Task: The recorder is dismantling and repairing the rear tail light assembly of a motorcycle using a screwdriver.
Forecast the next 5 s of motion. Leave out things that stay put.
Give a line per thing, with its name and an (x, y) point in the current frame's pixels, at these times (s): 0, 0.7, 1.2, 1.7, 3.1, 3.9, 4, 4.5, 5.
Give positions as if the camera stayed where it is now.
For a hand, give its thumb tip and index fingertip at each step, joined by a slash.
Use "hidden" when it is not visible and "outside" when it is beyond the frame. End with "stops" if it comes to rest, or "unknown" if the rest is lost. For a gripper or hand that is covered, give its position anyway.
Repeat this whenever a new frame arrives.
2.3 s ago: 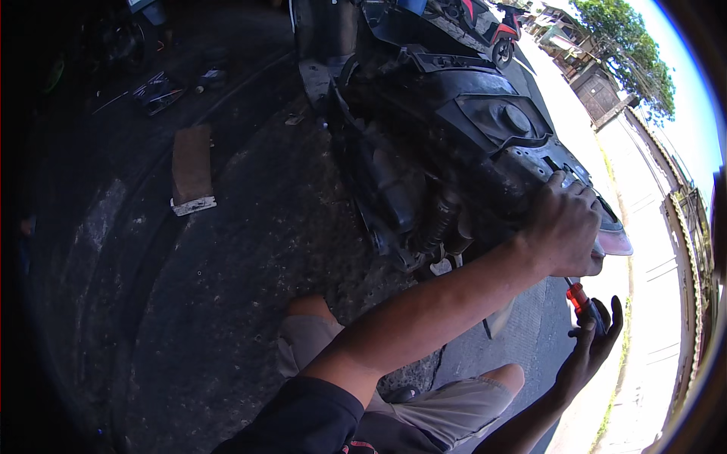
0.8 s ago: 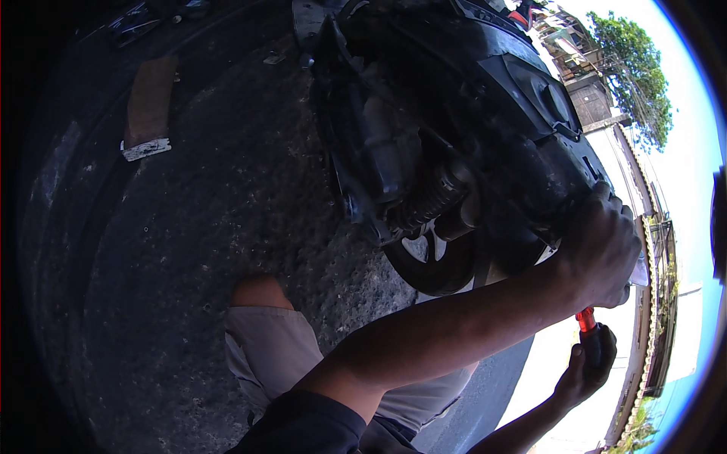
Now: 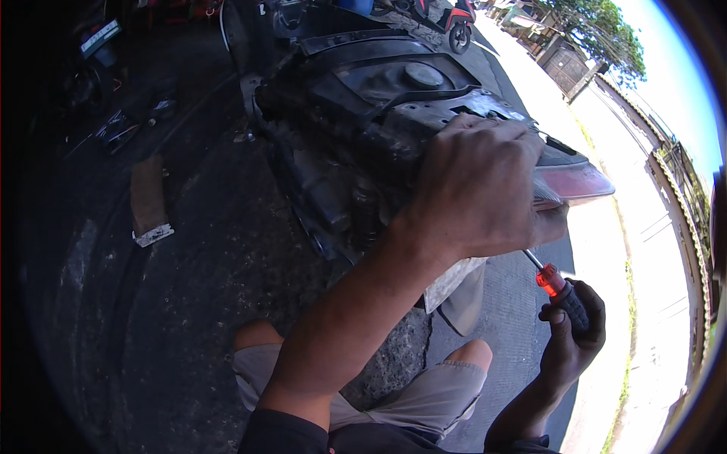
red and black screwdriver: (552, 281) (556, 248) (560, 244) (562, 239) (562, 228) (566, 226) stops
left hand: (544, 205)/(526, 152) (547, 210)/(506, 125) (543, 206)/(511, 132) (530, 205)/(504, 133) (517, 209)/(524, 112) (511, 211)/(516, 140) (511, 211)/(515, 140) (525, 217)/(510, 139) (528, 215)/(514, 140)
right hand: (555, 305)/(578, 282) (550, 272)/(571, 253) (555, 267)/(576, 248) (560, 266)/(579, 242) (573, 245)/(590, 228) (578, 241)/(591, 227) (581, 240)/(596, 224) (577, 244)/(590, 225) (577, 248)/(588, 223)

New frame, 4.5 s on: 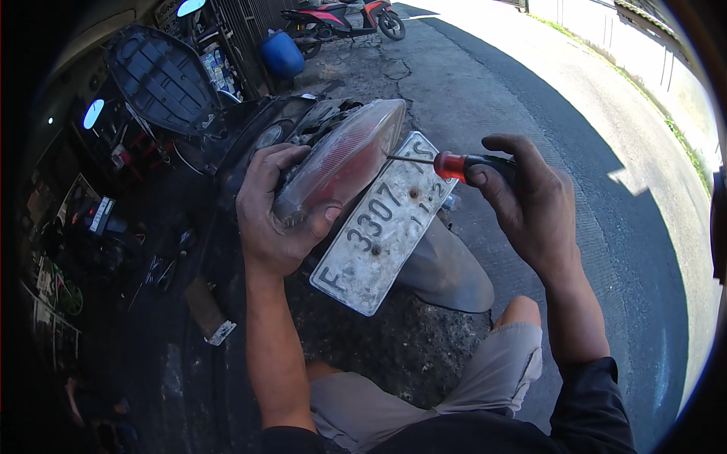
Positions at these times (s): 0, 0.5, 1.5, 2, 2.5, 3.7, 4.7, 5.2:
red and black screwdriver: (451, 166) (452, 162) (448, 164) (462, 169) hidden (366, 302) (375, 263) (371, 265)
left hand: (344, 207)/(304, 153) (342, 205)/(306, 152) (342, 209)/(307, 152) (342, 212)/(302, 147) (279, 228)/(261, 167) (238, 261)/(250, 246) (336, 247)/(336, 241) (310, 239)/(317, 234)
right hand: (477, 175)/(491, 139) (478, 179)/(485, 138) (477, 192)/(476, 146) (481, 195)/(476, 157) (461, 362)/(427, 329) (363, 323)/(370, 298) (368, 288)/(384, 264) (368, 287)/(384, 263)

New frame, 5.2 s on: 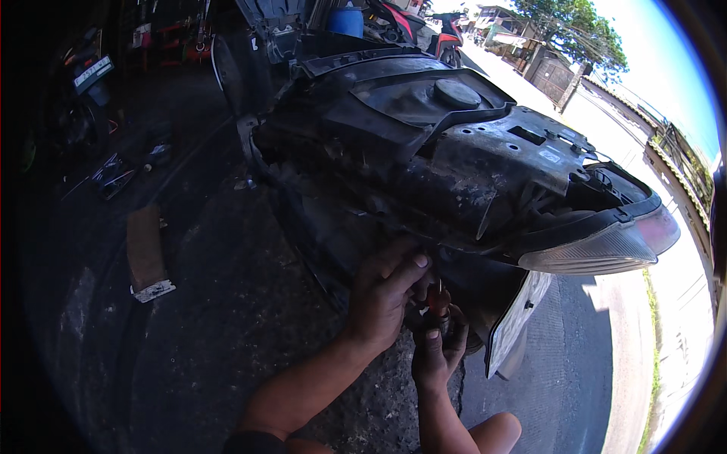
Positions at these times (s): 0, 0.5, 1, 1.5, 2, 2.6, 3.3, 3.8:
left hand: (423, 251)/(431, 247) (406, 238)/(404, 259) (402, 240)/(403, 262) (407, 238)/(413, 256) (409, 238)/(415, 252) (422, 267)/(425, 261) (431, 281)/(429, 272) (430, 282)/(430, 277)
right hand: (432, 330)/(448, 306) (417, 328)/(440, 308) (425, 328)/(447, 307) (427, 326)/(445, 303) (425, 328)/(445, 305) (412, 326)/(439, 308) (411, 324)/(433, 301) (406, 324)/(434, 307)

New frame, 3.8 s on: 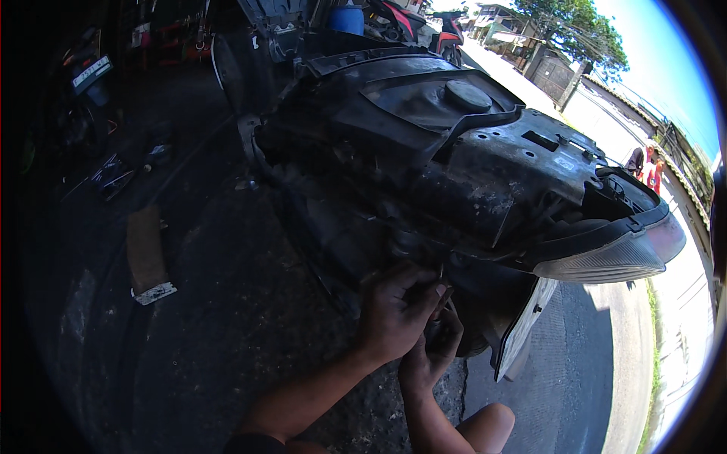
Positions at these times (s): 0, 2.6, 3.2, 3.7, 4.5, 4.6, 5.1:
red and black screwdriver: (438, 306) hidden (455, 318) (451, 314) (393, 394) (391, 396) (372, 417)
left hand: (437, 287)/(436, 282) (451, 282)/(446, 274) (448, 283)/(446, 282) (448, 284)/(449, 282) (472, 351)/(459, 351) (476, 355)/(462, 354) (318, 286)/(318, 287)
right hand: (412, 328)/(440, 310) (431, 324)/(458, 302) (427, 324)/(458, 310) (444, 334)/(445, 313) (363, 436)/(358, 422) (365, 436)/(359, 423) (376, 427)/(383, 418)

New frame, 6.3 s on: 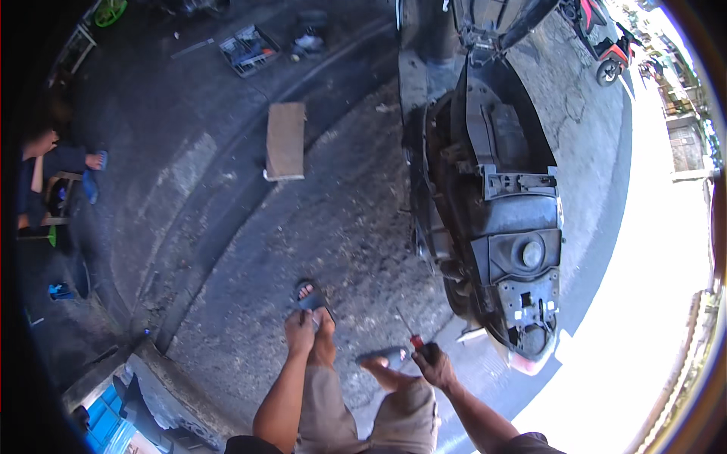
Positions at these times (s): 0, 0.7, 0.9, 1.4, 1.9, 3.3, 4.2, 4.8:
red and black screwdriver: (417, 342) (429, 348) (430, 242) (302, 17) (271, 40) (277, 38) stops
small clear plastic bag with label: (308, 43) (308, 43) (308, 43) (308, 43) (308, 43) (256, 57) (280, 71) (283, 69)
left hand: (310, 312)/(310, 319) (200, 292)/(216, 309) (192, 232)/(207, 245) (221, 58)/(223, 69) (247, 46)/(244, 52) (253, 54)/(258, 55) (272, 70)/(270, 81) (274, 66)/(272, 77)
right hand: (414, 353)/(420, 351) (423, 340)/(429, 353) (425, 251)/(437, 257) (304, 32)/(311, 47) (271, 55)/(278, 58) (327, 38)/(330, 38) (295, 53)/(294, 59) (299, 51)/(300, 57)

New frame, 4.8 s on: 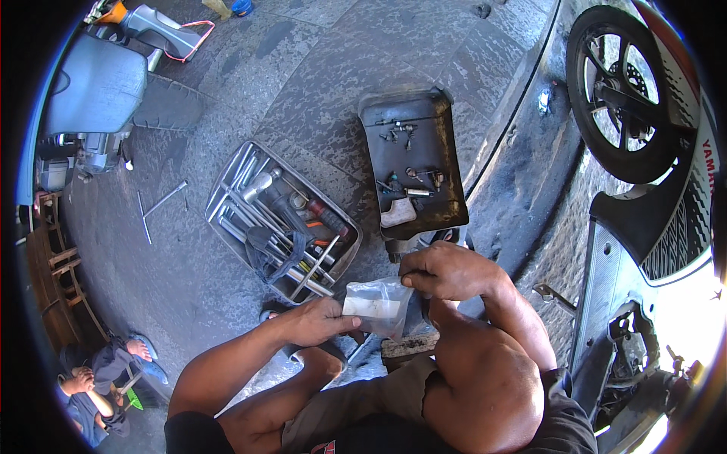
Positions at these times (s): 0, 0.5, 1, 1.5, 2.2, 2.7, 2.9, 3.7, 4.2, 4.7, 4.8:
small clear plastic bag with label: (377, 306) (384, 307) (412, 308) (415, 318) (427, 218) (420, 211) stops
left hand: (358, 320)/(361, 331) (369, 323)/(374, 334) (327, 333)/(310, 339) (325, 325)/(306, 330) (315, 321)/(294, 326) (299, 325)/(286, 329) (295, 325)/(283, 329) (287, 324)/(277, 328) stops
right hand: (408, 282)/(409, 279) (402, 287)/(402, 272) (418, 278)/(404, 270) (413, 291)/(401, 288) (433, 189)/(426, 187) (415, 152)/(417, 144) (412, 151)/(415, 143) (408, 137)/(410, 135) (394, 138)/(400, 127) (391, 116)/(394, 112) (390, 121)/(397, 115)

